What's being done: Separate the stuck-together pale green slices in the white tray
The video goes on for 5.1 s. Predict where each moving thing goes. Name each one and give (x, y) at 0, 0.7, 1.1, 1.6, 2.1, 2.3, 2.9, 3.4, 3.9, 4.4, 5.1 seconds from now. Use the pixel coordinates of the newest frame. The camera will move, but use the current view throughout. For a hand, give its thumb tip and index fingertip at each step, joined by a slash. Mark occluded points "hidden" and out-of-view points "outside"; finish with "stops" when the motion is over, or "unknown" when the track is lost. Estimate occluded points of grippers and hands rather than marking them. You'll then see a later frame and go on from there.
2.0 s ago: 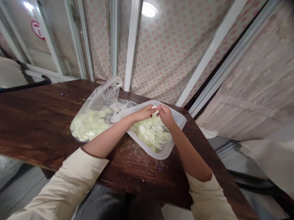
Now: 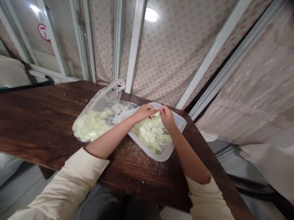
left hand: (159, 110)/(152, 113) (159, 114)/(150, 113) (159, 114)/(150, 114) (158, 112)/(152, 114) (159, 112)/(157, 117) (161, 113)/(154, 116) stops

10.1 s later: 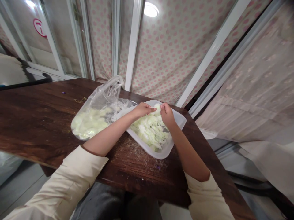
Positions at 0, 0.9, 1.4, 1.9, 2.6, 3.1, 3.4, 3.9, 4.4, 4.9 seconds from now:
left hand: (157, 109)/(149, 113) (155, 107)/(151, 111) (153, 102)/(153, 107) (156, 108)/(156, 100) (159, 110)/(157, 111) (160, 110)/(157, 113) (159, 109)/(157, 114) (159, 109)/(156, 112) stops
right hand: (161, 105)/(161, 109) (165, 105)/(165, 110) (160, 105)/(161, 111) (155, 107)/(156, 111) (159, 106)/(159, 109) (159, 106)/(159, 111) (157, 107)/(158, 111) (159, 105)/(159, 110) (165, 104)/(163, 109) (158, 106)/(158, 111)

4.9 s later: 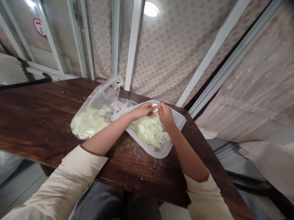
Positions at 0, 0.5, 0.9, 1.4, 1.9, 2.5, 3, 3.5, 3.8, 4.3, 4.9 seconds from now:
stuck-together stack of pale green slices: (155, 108) (155, 109) (155, 107) (154, 106) (149, 105) (149, 106) (150, 111) (154, 110) (154, 111) (155, 108) (155, 107)
left hand: (158, 108)/(156, 110) (156, 109)/(154, 109) (156, 108)/(150, 107) (156, 108)/(149, 107) (158, 109)/(151, 107) (158, 109)/(153, 109) (156, 118)/(154, 116) (159, 111)/(156, 114) (157, 111)/(156, 113) (158, 110)/(152, 109) (157, 108)/(151, 108)

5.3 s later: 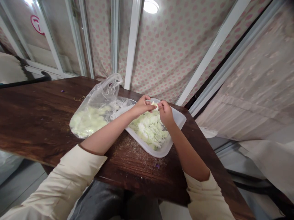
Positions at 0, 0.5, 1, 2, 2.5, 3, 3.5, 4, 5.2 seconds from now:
left hand: (156, 107)/(150, 101) (157, 107)/(152, 105) (156, 106)/(153, 104) (152, 107)/(151, 106) (152, 102)/(152, 102) (157, 100)/(159, 98) (160, 107)/(154, 110) (159, 107)/(152, 108) (158, 107)/(155, 109)
right hand: (159, 104)/(159, 108) (162, 104)/(163, 109) (154, 107)/(155, 110) (162, 103)/(163, 110) (159, 104)/(156, 111) (153, 107)/(154, 111) (158, 106)/(158, 109) (157, 105)/(158, 111) (159, 104)/(161, 111)

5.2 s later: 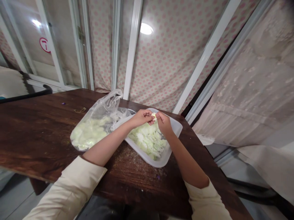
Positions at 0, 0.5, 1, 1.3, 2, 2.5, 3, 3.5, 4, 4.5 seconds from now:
left hand: (156, 118)/(153, 119) (156, 115)/(152, 118) (157, 116)/(154, 119) (155, 114)/(153, 119) (155, 114)/(153, 118) (156, 114)/(153, 119) (156, 114)/(153, 119) (155, 113)/(152, 118) (153, 112)/(151, 117) (156, 116)/(152, 120)
right hand: (157, 114)/(159, 121) (157, 114)/(160, 121) (157, 113)/(154, 118) (155, 114)/(155, 118) (156, 114)/(156, 118) (162, 112)/(161, 118) (161, 112)/(164, 121) (157, 114)/(160, 117) (155, 116)/(156, 113) (156, 114)/(156, 120)

